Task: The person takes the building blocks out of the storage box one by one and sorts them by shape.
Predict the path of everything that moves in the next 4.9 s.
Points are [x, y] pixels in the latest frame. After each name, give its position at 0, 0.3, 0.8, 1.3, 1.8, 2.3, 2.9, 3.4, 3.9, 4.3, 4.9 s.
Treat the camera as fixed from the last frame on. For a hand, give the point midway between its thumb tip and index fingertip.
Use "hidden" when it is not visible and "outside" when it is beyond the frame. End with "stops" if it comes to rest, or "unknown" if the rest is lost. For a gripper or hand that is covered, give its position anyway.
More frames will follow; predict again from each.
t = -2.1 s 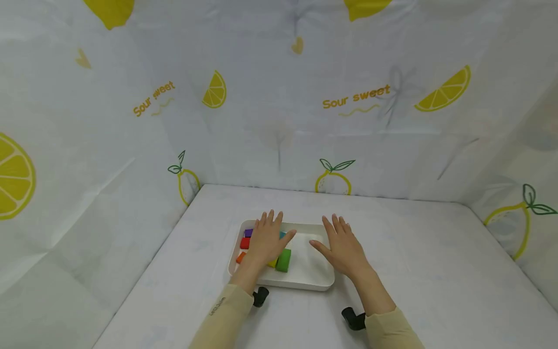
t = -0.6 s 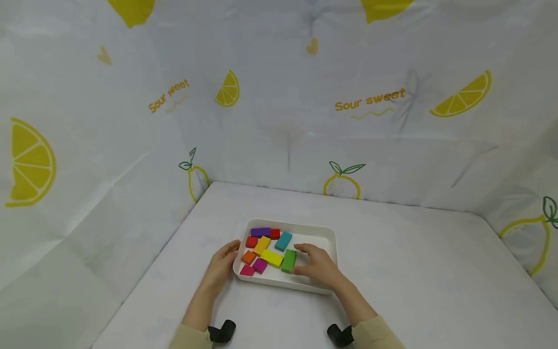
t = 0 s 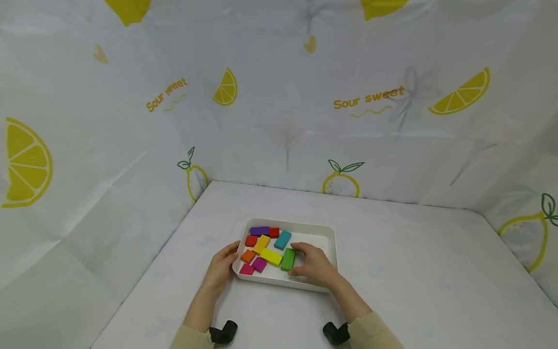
green rectangular block: [288, 259] [288, 259] [288, 259] [289, 258] [309, 243] [334, 232] [345, 236] [343, 242] stops
right hand: [295, 260] [295, 260] [294, 260] [297, 260] [317, 244] [343, 232] [354, 236] [353, 242] [350, 245] [350, 245] [350, 231]

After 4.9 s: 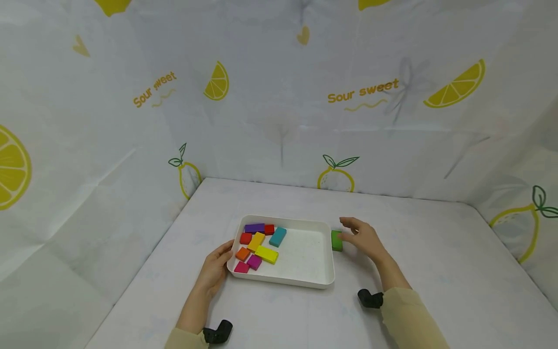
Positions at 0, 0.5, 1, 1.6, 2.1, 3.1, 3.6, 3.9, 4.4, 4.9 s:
bright yellow rectangular block: [267, 255] [267, 255] [267, 255] [267, 255] [266, 254] [267, 254] [281, 236] [316, 215] [353, 230] [354, 239]
right hand: [345, 227] [316, 227] [286, 247] [276, 253] [276, 256] [278, 256] [293, 238] [329, 220] [366, 232] [369, 244]

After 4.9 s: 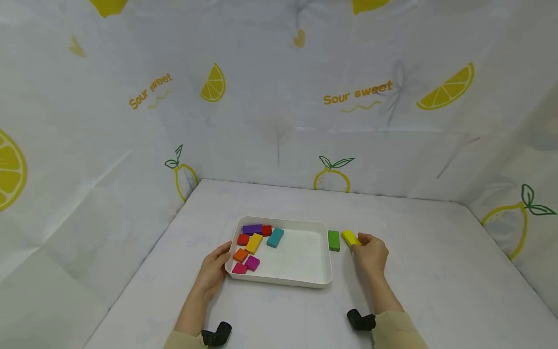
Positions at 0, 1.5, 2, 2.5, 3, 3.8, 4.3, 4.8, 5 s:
right hand: [365, 243] [359, 247] [359, 235] [318, 229] [293, 233] [286, 236] stops

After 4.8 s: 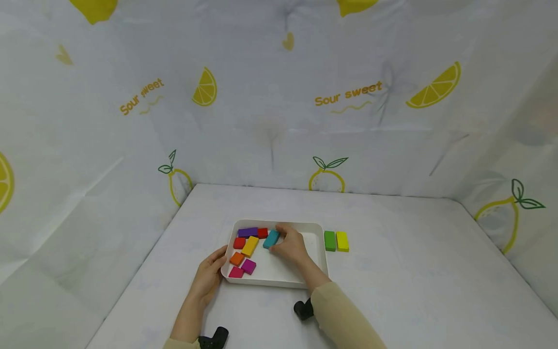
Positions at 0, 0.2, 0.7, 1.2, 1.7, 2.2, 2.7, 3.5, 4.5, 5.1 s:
teal rectangular block: [271, 238] [272, 239] [273, 239] [277, 233] [299, 223] [336, 224] [356, 236] [354, 242] stops
right hand: [279, 238] [278, 238] [280, 238] [286, 233] [309, 223] [346, 223] [365, 233] [364, 242] [362, 242] [353, 226]

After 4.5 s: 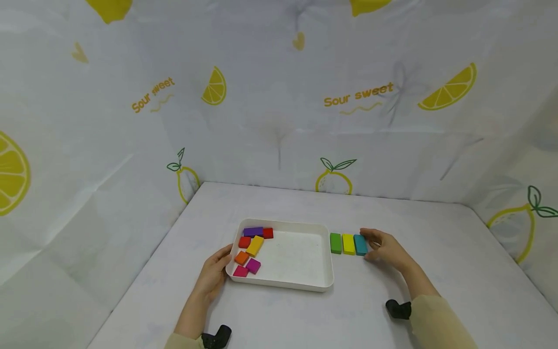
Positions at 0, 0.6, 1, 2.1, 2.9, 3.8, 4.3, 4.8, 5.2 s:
golden yellow rectangular block: [255, 246] [255, 246] [255, 246] [255, 246] [255, 245] [255, 245] [255, 246] [258, 245] [270, 239]
right hand: [369, 245] [360, 229] [321, 223] [265, 242] [262, 244] [261, 246] [261, 246] [263, 246] [277, 239]

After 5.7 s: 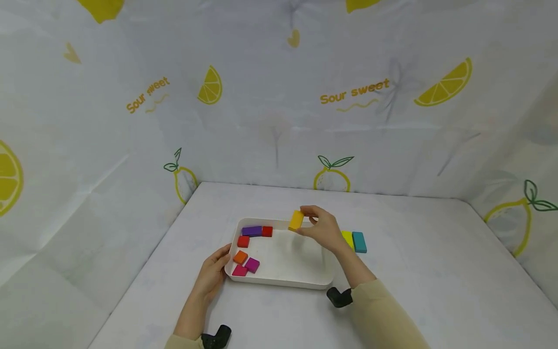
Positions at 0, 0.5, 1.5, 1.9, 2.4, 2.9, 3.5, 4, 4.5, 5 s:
golden yellow rectangular block: [296, 221] [342, 222] [377, 242] [374, 243] stops
right hand: [305, 220] [352, 221] [387, 241] [383, 242] [380, 243] [380, 243] [367, 222] [315, 221] [273, 229] [262, 227]

